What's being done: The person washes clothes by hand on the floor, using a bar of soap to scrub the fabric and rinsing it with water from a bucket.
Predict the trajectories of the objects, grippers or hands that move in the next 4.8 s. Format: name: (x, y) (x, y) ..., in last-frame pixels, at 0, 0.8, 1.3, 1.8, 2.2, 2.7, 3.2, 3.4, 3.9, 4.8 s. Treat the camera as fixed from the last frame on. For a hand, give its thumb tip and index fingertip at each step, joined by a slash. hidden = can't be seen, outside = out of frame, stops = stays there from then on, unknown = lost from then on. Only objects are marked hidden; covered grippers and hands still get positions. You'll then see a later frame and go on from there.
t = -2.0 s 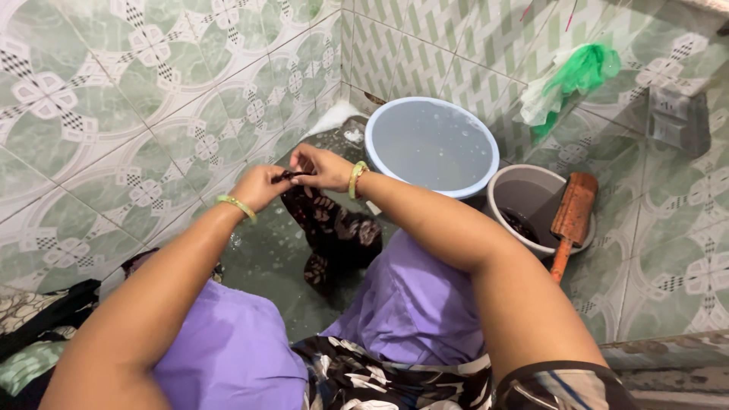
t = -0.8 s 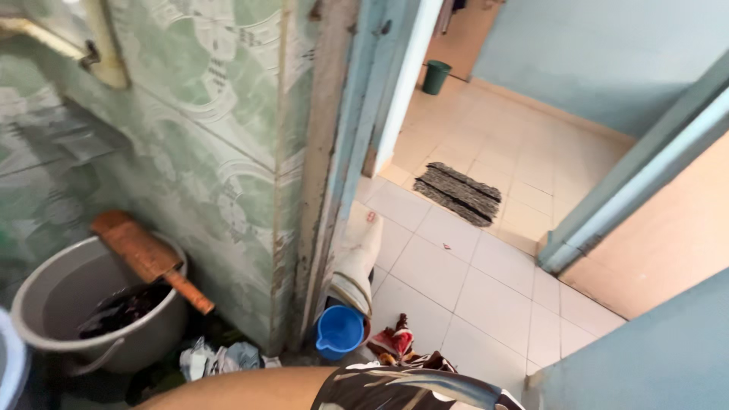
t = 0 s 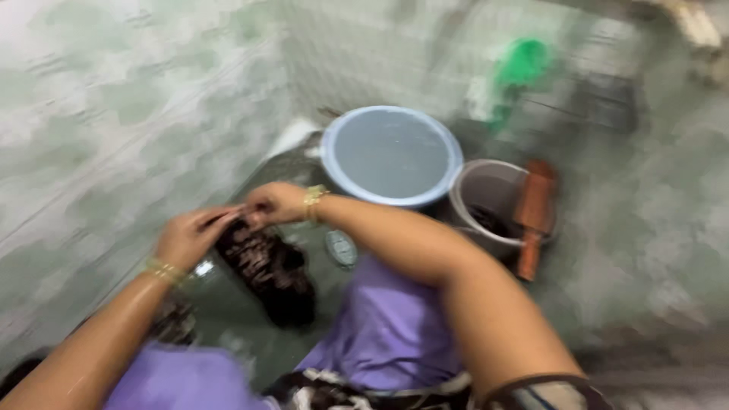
black floral garment: (269, 271) (227, 275) (199, 268) (214, 257) (206, 277) (228, 293) (207, 241) (220, 269) (228, 253) (238, 264)
left hand: (233, 218)/(236, 208) (133, 222)/(127, 218) (56, 237)/(52, 232) (63, 269)/(61, 266) (44, 305)/(45, 299) (81, 274)/(85, 253) (82, 288)/(78, 277) (104, 330)/(97, 313) (227, 274)/(220, 269) (269, 332)/(246, 318)
right hand: (259, 224)/(251, 213) (255, 262)/(266, 245) (297, 219)/(295, 208) (285, 171)/(288, 168) (308, 197)/(311, 189) (295, 198)/(300, 192) (316, 227)/(313, 224) (314, 244)/(309, 241) (261, 259)/(262, 246) (319, 233)/(324, 223)

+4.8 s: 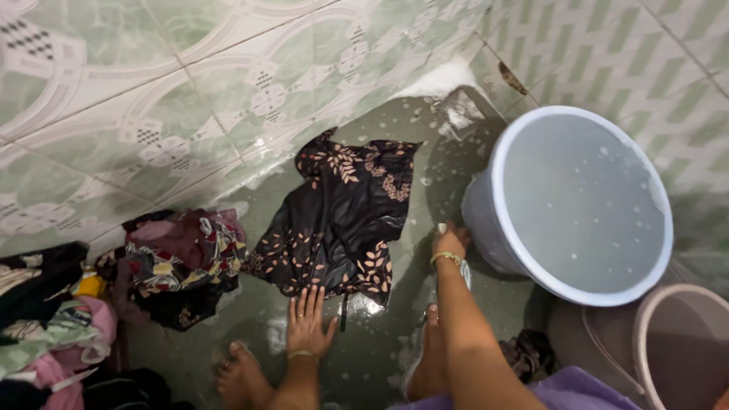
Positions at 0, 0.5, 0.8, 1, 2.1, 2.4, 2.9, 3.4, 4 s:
white soap bar: (442, 229) (332, 255) (332, 255) (332, 255) (348, 197) (311, 272) (359, 230) (373, 208) (276, 281)
right hand: (435, 231)/(447, 221) (500, 169)/(507, 160) (535, 177)/(526, 186) (353, 224)/(352, 218) (351, 223)/(328, 209) (325, 255)/(316, 254) (345, 248)/(347, 239) (358, 214)/(359, 202) (287, 271)/(276, 264)

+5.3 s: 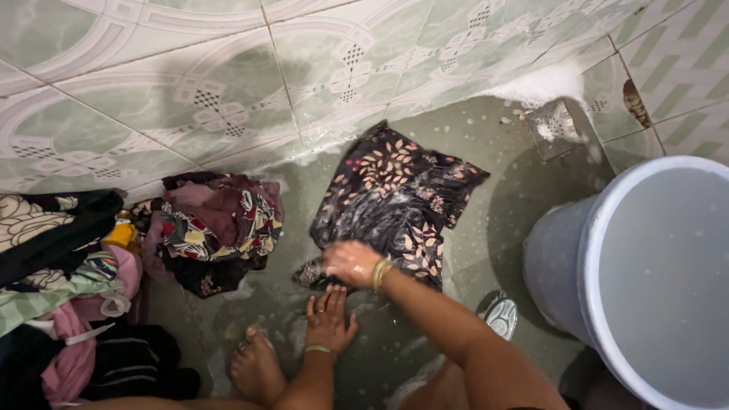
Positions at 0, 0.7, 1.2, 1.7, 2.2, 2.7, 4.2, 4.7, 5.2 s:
black floral garment: (390, 207) (394, 213) (396, 210) (396, 206) (399, 211) (399, 208) (391, 253) (367, 270) (363, 260)
white soap bar: (334, 262) (403, 218) (365, 283) (353, 256) (391, 194) (416, 179) (377, 264) (374, 239) (366, 229)
left hand: (353, 317)/(342, 289) (353, 316)/(345, 288) (354, 313)/(346, 286) (354, 312)/(348, 286) (355, 313)/(349, 286) (357, 311)/(351, 284) (378, 327)/(373, 320) (377, 328)/(376, 317) (380, 326)/(378, 317)
right hand: (340, 250)/(334, 238) (409, 225)/(403, 216) (389, 248)/(381, 236) (355, 247)/(354, 216) (378, 213)/(366, 197) (379, 197)/(376, 193) (389, 255)/(378, 245) (380, 239)/(374, 213) (380, 235)/(382, 207)

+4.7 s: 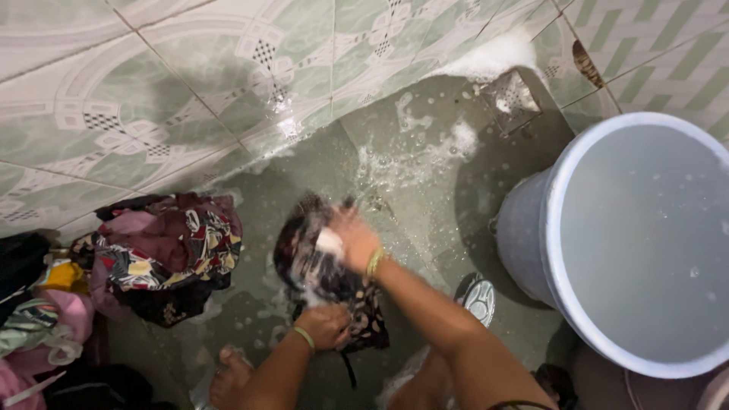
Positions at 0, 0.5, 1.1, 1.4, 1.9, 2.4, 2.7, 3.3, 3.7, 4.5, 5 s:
black floral garment: (330, 273) (325, 263) (338, 244) (354, 245) (346, 241) (353, 249) (358, 254) (418, 58) (398, 172) (382, 186) (378, 181)
white soap bar: (330, 241) (319, 233) (303, 278) (318, 220) (304, 272) (367, 212) (388, 188) (662, 71) (409, 194) (437, 191) (386, 198)
left hand: (346, 332)/(344, 321) (349, 330)/(346, 320) (347, 326)/(345, 318) (351, 327)/(348, 318) (353, 328)/(349, 319) (332, 204)/(298, 186) (345, 200)/(335, 187) (320, 22)/(312, 11) (363, 278)/(381, 264) (353, 325)/(357, 294) (355, 324)/(359, 292)
right hand: (337, 240)/(326, 214) (334, 237)/(333, 206) (323, 254)/(309, 247) (325, 223)/(316, 217) (305, 253)/(293, 230) (365, 212)/(385, 181) (386, 191)/(396, 177) (614, 64)/(644, 45) (415, 197)/(404, 192) (418, 204)/(429, 187) (376, 211)/(382, 186)

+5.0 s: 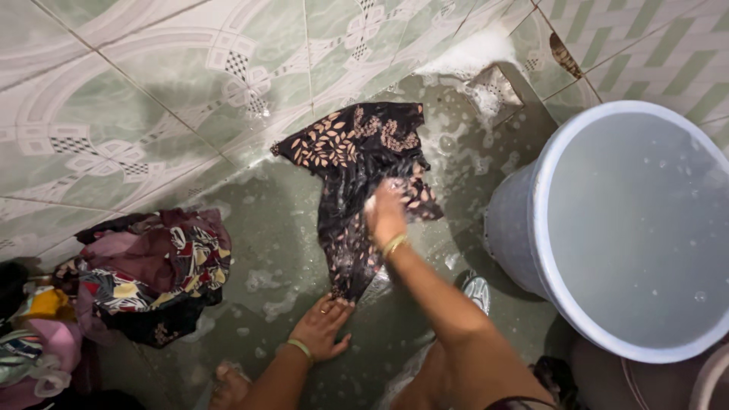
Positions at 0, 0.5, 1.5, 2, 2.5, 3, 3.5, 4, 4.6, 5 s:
black floral garment: (362, 188) (367, 184) (368, 190) (362, 189) (366, 184) (353, 228) stops
white soap bar: (371, 205) (340, 228) (351, 270) (334, 232) (402, 184) (400, 167) (386, 160) (329, 179) (322, 278) (347, 267)
left hand: (348, 336)/(350, 302) (351, 336)/(351, 303) (356, 326)/(376, 308) (359, 334)/(367, 318) (377, 241)/(381, 224) (347, 358)/(365, 339) (350, 368)/(374, 333) (351, 368)/(374, 336) (348, 360)/(370, 327) (346, 354)/(367, 323)
right hand: (362, 218)/(367, 192) (346, 224)/(352, 197) (364, 263)/(361, 257) (342, 235)/(331, 228) (412, 166)/(399, 173) (372, 197)/(362, 180) (364, 186)/(362, 170) (317, 200)/(322, 175) (324, 256)/(329, 223) (348, 265)/(350, 227)

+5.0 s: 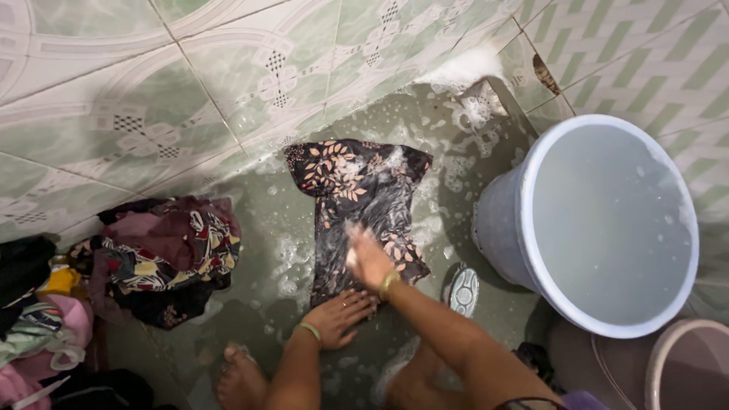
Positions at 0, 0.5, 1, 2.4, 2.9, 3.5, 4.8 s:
black floral garment: (362, 216) (361, 220) (363, 227) (394, 148) (379, 196) (369, 193) (364, 191)
white soap bar: (352, 257) (364, 263) (404, 251) (468, 245) stops
oval scrub brush: (461, 292) (461, 292) (461, 292) (424, 254) (407, 224) (403, 181) (398, 172)
left hand: (353, 335)/(372, 306) (353, 333)/(371, 303) (353, 332)/(371, 304) (396, 220)/(395, 186) (357, 345)/(370, 313) (355, 370)/(374, 324) (363, 353)/(375, 312)
right hand: (355, 253)/(359, 219) (363, 264)/(368, 244) (395, 263)/(396, 250) (419, 252)/(439, 237) (401, 228)/(420, 211) (381, 202)/(380, 181) (384, 183)/(386, 169)

